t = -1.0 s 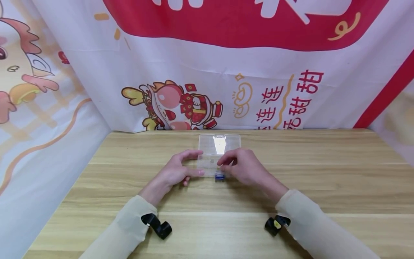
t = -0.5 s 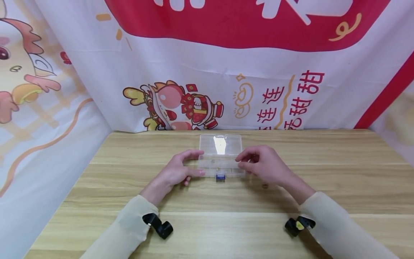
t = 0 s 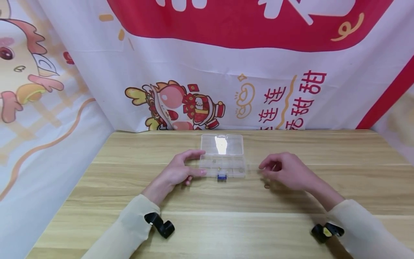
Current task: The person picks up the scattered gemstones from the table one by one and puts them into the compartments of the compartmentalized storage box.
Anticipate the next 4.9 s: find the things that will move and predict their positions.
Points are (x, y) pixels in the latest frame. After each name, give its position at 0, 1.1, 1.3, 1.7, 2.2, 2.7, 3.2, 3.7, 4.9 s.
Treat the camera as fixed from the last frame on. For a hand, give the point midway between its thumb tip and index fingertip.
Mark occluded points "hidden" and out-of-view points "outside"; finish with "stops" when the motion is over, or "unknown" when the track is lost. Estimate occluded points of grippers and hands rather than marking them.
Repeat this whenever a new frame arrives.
small amber gemstone: (267, 186) (265, 185) (261, 182) (251, 172) (242, 165) (230, 162) (219, 162) (212, 164) (208, 170)
right hand: (258, 172) (261, 185) (257, 180) (250, 174) (241, 167) (229, 163) (218, 163) (210, 164) (206, 169)

